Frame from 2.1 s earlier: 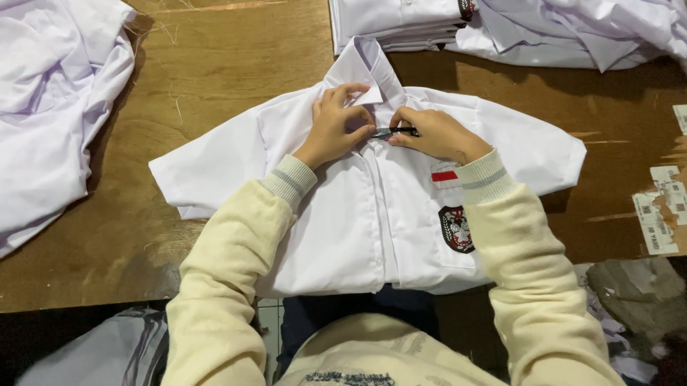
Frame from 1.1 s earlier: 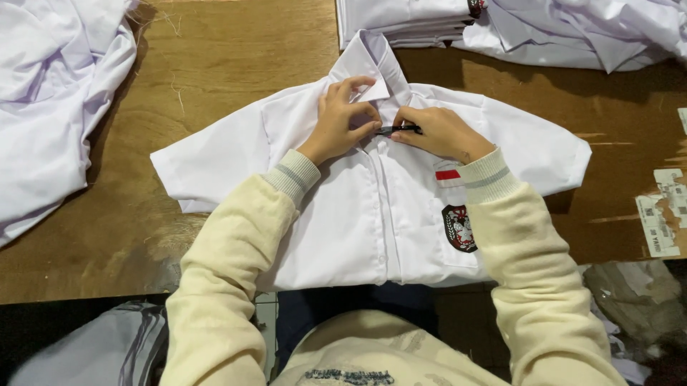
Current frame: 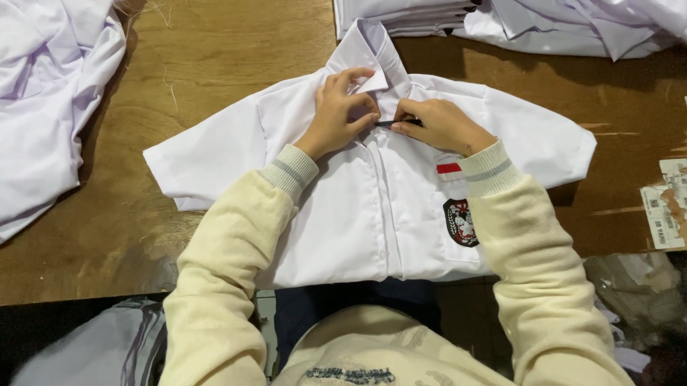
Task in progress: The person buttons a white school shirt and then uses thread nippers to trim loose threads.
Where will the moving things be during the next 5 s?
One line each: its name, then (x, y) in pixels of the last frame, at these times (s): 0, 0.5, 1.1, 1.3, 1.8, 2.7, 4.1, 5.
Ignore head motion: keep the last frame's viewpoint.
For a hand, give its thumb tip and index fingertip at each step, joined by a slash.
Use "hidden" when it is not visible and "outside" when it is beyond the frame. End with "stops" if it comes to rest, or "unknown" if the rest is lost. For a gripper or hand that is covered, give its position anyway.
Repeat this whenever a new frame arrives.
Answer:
black and magenta thread nippers: (399, 123) (403, 111) (409, 98) (410, 98) (412, 92) (410, 101) (411, 112) (409, 122)
left hand: (378, 116)/(373, 117) (376, 107)/(372, 107) (219, 28)/(232, 33) (223, 35)/outside (236, 34)/(231, 30) (372, 115)/(373, 114) (380, 140)/(377, 136) (393, 148)/(371, 143)
right hand: (394, 127)/(399, 124) (400, 115)/(403, 113) (414, 97)/(415, 103) (414, 95)/(415, 101) (414, 90)/(413, 95) (397, 118)/(405, 104) (404, 124)/(400, 105) (403, 138)/(400, 116)

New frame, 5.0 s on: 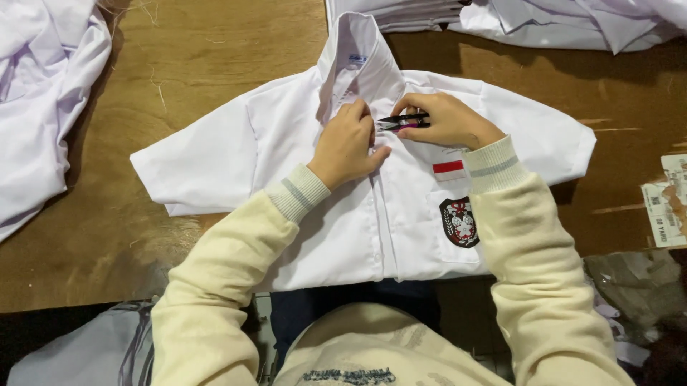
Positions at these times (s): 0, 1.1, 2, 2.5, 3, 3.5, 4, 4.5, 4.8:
black and magenta thread nippers: (405, 121) (398, 123) (397, 121) (395, 123) (396, 124) (402, 107) stops
left hand: (388, 148)/(365, 143) (374, 142)/(368, 142) (375, 143)/(368, 143) (365, 138)/(360, 128) (365, 138)/(360, 128) (371, 133)/(364, 129) (369, 137)/(362, 136) (372, 143)/(369, 131) (375, 167)/(380, 156)
right hand: (398, 138)/(396, 115) (395, 137)/(391, 117) (393, 137)/(392, 116) (392, 137)/(392, 119) (391, 135)/(391, 120) (395, 116)/(394, 98) stops

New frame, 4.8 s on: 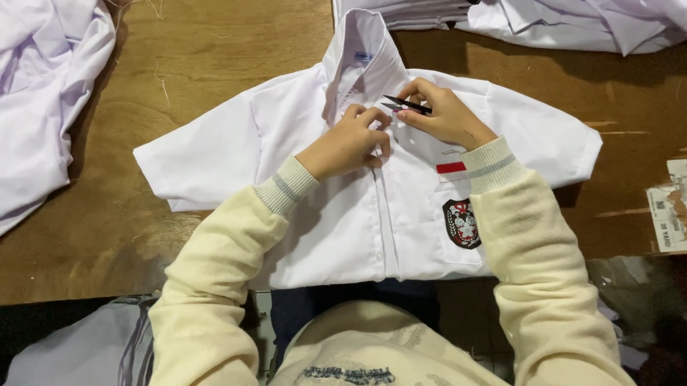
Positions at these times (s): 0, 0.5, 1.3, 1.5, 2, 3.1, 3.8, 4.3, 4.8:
black and magenta thread nippers: (408, 105) (429, 114) (421, 164) (419, 165) (414, 167) (416, 162) (422, 145) (422, 143) (425, 130)
left hand: (379, 165)/(385, 154) (383, 155)/(381, 152) (389, 154)/(389, 148) (389, 152)/(390, 147) (391, 150)/(390, 147) (388, 148)/(391, 144) (170, 15)/(175, 28) (162, 94)/(175, 89) (196, 55)/outside
right hand: (399, 114)/(399, 96) (425, 128)/(421, 114) (413, 175)/(411, 164) (412, 178)/(411, 167) (408, 177)/(406, 167) (410, 173)/(404, 161) (412, 154)/(415, 146) (414, 151)/(415, 145) (415, 137)/(416, 126)

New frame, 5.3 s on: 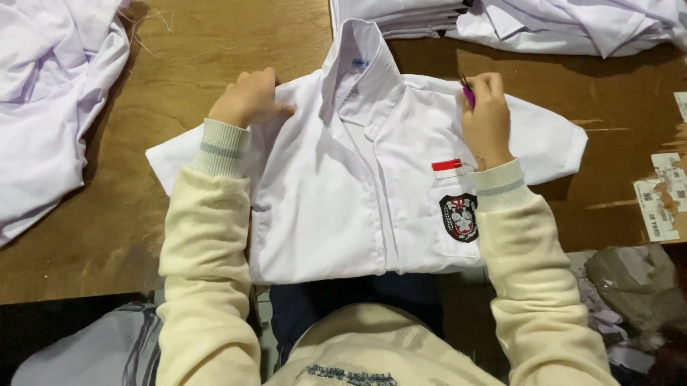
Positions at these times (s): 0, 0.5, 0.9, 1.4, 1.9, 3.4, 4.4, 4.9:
white school shirt with badge: (369, 180) (379, 155) (367, 160) (360, 164) stops
black and magenta thread nippers: (468, 93) (505, 38) (459, 43) (415, 109) (407, 118) (406, 124) (405, 136) (399, 138)
left hand: (295, 110)/(274, 93) (269, 9)/(250, 22) (278, 31)/outside (391, 152)/(385, 124) (393, 158)/(383, 108) (381, 146)/(378, 142) (378, 151)/(367, 129) (378, 151)/(368, 129)
right hand: (463, 93)/(463, 87) (496, 36)/(505, 36) (452, 43)/(457, 26) (401, 112)/(395, 117) (395, 123)/(395, 116) (397, 130)/(399, 113) (398, 145)/(393, 127) (390, 145)/(388, 131)

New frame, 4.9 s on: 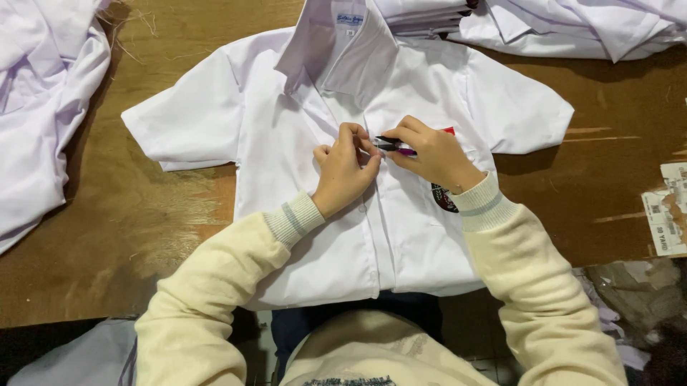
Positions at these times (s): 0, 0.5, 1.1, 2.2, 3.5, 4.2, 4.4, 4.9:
black and magenta thread nippers: (398, 146) (395, 145) (395, 145) (421, 144) (408, 180) stops
left hand: (377, 161)/(366, 138) (378, 162)/(368, 140) (378, 161)/(369, 142) (384, 159)/(382, 148) (390, 165)/(386, 156) (388, 165)/(383, 158) stops
right hand: (389, 154)/(387, 139) (388, 152)/(387, 139) (387, 150)/(388, 141) (408, 155)/(402, 139) (398, 192)/(402, 181) stops

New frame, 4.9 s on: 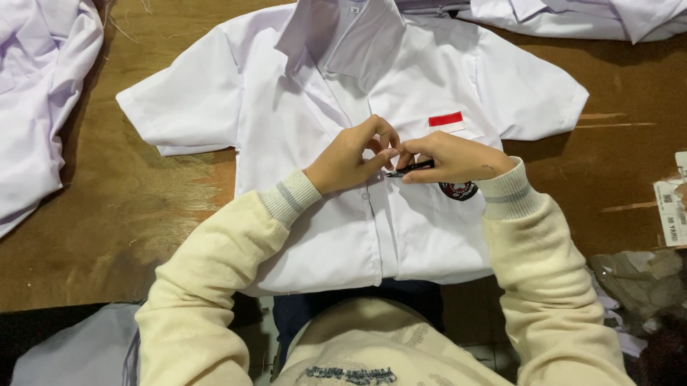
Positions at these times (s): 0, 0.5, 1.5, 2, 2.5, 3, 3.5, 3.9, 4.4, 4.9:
white school shirt with badge: (362, 160) (362, 160) (362, 160) (362, 160) (362, 160) (367, 156) (369, 131) (362, 140) stops
black and magenta thread nippers: (412, 168) (420, 148) (420, 150) (418, 141) (476, 81) (466, 38) (463, 35) (460, 31) (410, 120) (411, 130)
left hand: (393, 152)/(387, 148) (386, 129)/(375, 131) outside (379, 149)/(387, 129) (312, 75)/(321, 59) (272, 36)/(262, 44) outside (292, 38)/(298, 8) (392, 150)/(374, 138) (381, 157)/(371, 155)
right hand: (403, 179)/(407, 171) (409, 158)/(410, 147) (410, 161)/(409, 147) (407, 151)/(402, 138) (458, 78)/(466, 68) (456, 44)/(468, 41) outside (436, 26)/(435, 40) (399, 124)/(401, 102) (405, 139)/(401, 108)

